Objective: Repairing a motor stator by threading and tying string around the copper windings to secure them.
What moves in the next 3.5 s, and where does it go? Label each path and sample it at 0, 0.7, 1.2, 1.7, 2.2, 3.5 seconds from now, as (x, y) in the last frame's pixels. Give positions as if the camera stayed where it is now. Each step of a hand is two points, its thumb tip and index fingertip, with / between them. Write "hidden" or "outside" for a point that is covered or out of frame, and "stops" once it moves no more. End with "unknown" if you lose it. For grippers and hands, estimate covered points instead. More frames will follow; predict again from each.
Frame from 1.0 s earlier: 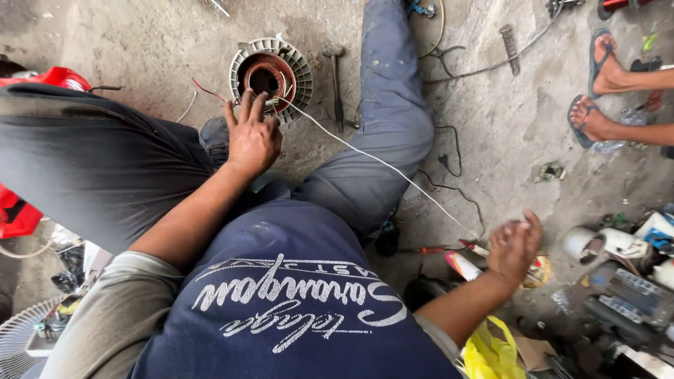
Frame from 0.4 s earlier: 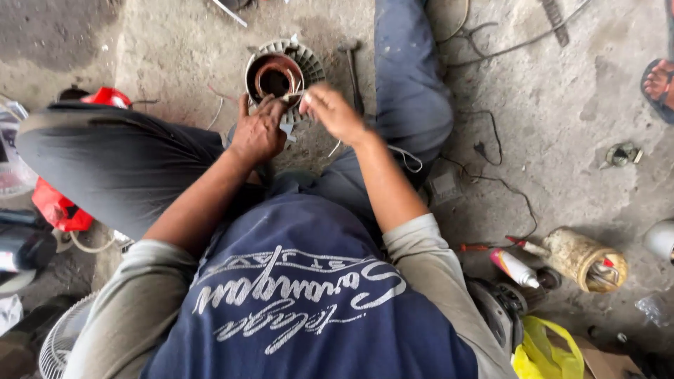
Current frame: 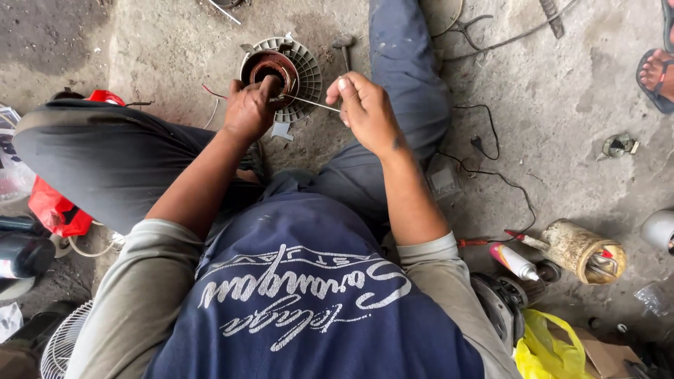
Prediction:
white string: (316, 104) (370, 135) (308, 99) (281, 97) (282, 148) (282, 110)
left hand: (269, 102)/(273, 88) (279, 97)/(271, 97) (272, 92)/(267, 96) (280, 102)/(273, 97) (259, 110)/(272, 98) (287, 123)/(285, 124)
right hand: (341, 84)/(335, 96) (295, 78)/(292, 105) (317, 63)/(307, 78) (293, 89)/(281, 94) (281, 162)/(285, 169) (289, 130)/(296, 140)

